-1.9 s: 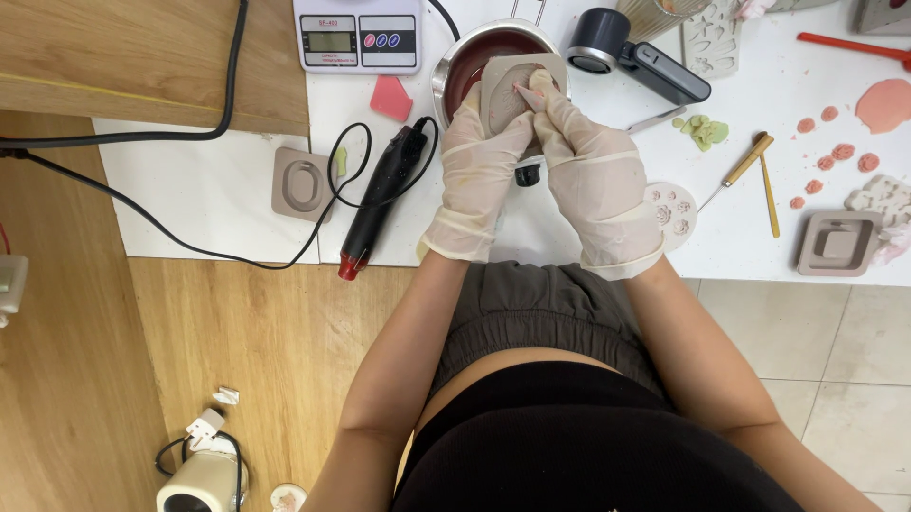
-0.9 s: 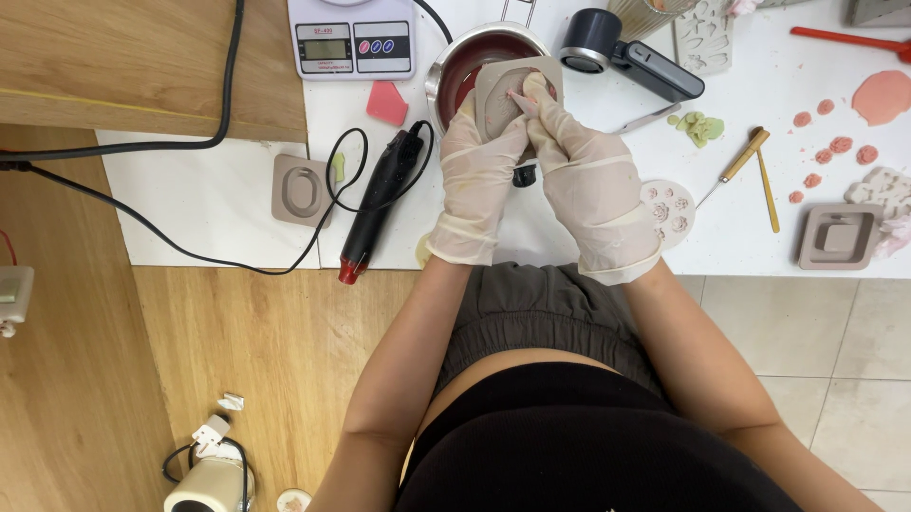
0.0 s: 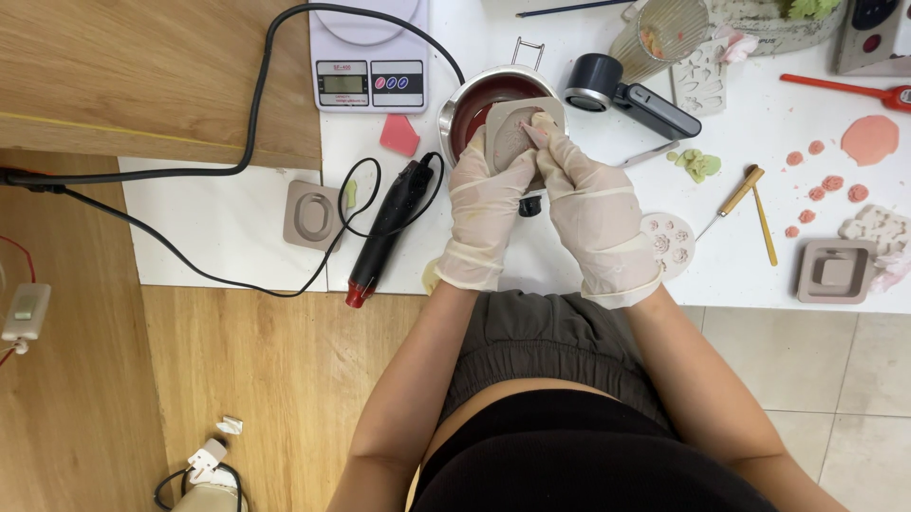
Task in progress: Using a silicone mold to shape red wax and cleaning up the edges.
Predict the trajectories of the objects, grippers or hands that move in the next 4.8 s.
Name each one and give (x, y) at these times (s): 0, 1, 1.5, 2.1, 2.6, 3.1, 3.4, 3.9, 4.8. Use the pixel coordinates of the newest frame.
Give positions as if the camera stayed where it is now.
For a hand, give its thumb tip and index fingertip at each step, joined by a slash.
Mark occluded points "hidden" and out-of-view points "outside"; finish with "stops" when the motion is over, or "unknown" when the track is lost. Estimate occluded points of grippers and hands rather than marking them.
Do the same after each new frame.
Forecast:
yellow-handled scraper tool: (535, 135) (537, 136) (538, 136) (535, 139) (535, 132) (530, 144) (530, 146) (533, 147) (559, 152)
left hand: (532, 153)/(511, 121) (535, 152)/(520, 119) (533, 157)/(518, 123) (532, 153)/(517, 121) (530, 155)/(511, 122) (533, 152)/(522, 123) (530, 160)/(517, 127) (539, 155)/(529, 126) (474, 146)/(496, 103)
right hand: (541, 156)/(540, 118) (543, 154)/(535, 123) (547, 156)/(538, 131) (541, 153)/(535, 123) (541, 149)/(535, 124) (540, 161)/(531, 130) (540, 163)/(533, 149) (543, 164)/(534, 141) (556, 171)/(550, 129)

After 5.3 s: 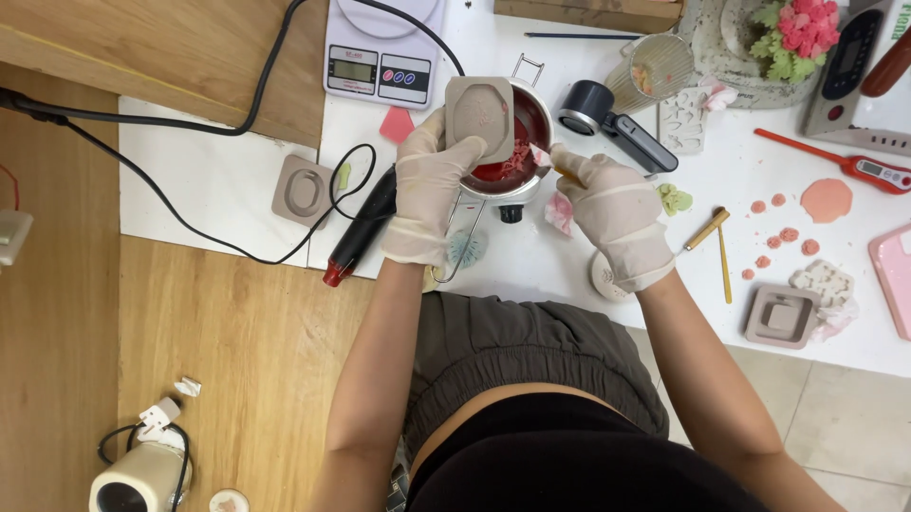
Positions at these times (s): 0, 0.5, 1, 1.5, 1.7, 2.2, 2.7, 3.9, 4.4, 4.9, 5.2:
gray oval-cavity silicone mold: (480, 118) (515, 151) (520, 158) (485, 141) (496, 162) (486, 161) (502, 155) (496, 141) (490, 142) (478, 132) (474, 131)
yellow-handled scraper tool: (564, 171) (550, 128) (561, 145) (561, 184) (537, 161) (536, 148) (538, 138) (556, 149) (548, 152) (553, 144) (541, 142)
left hand: (478, 142)/(476, 107) (486, 152)/(506, 128) (490, 158)/(514, 137) (476, 161)/(479, 121) (487, 174)/(498, 134) (474, 169)/(488, 142) (496, 177)/(512, 154) (481, 156)/(486, 118) (478, 160)/(479, 121) (469, 150)/(462, 118) (468, 151)/(456, 119)
right hand: (562, 184)/(556, 153) (545, 148)/(524, 143) (556, 157)/(533, 151) (550, 190)/(556, 165) (546, 172)/(536, 135) (566, 155)/(531, 135) (547, 149)/(559, 135) (548, 154)/(559, 153) (538, 162)/(548, 158) (546, 148)/(544, 144) (541, 149)/(533, 134)

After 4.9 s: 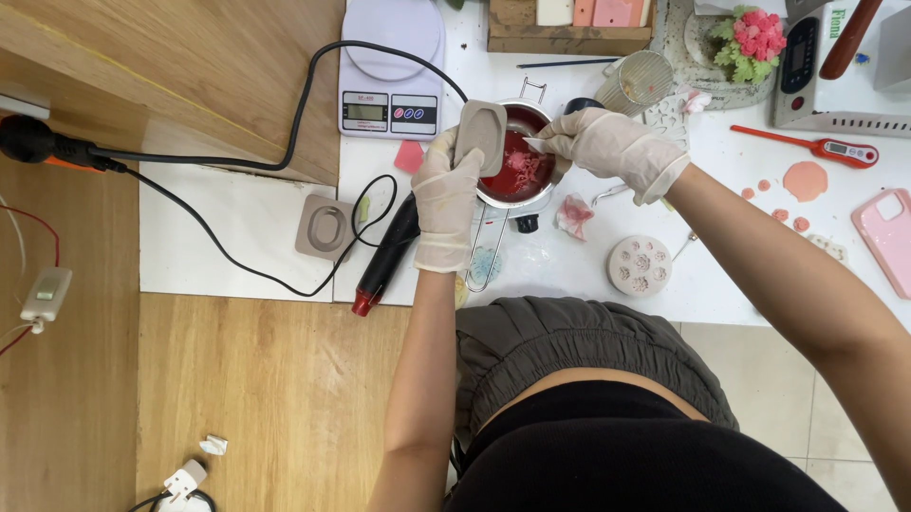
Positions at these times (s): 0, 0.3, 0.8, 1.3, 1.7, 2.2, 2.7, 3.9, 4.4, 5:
gray oval-cavity silicone mold: (481, 137) (478, 136) (474, 141) (492, 142) (495, 136) (495, 126) stops
yellow-handled scraper tool: (545, 145) (535, 144) (535, 139) (530, 132) (552, 133) (546, 140) stops
left hand: (476, 152)/(464, 127) (474, 155)/(460, 129) (475, 172)/(452, 124) (489, 174)/(486, 116) (491, 168)/(492, 107) (493, 160)/(483, 106) stops
right hand: (541, 147)/(536, 147) (536, 149)/(527, 139) (530, 141)/(536, 145) (520, 139)/(508, 120) (534, 149)/(520, 133) (532, 138)/(525, 130) (528, 132)/(524, 131) (527, 148)/(521, 138) (527, 140)/(523, 133) (528, 142)/(522, 130)

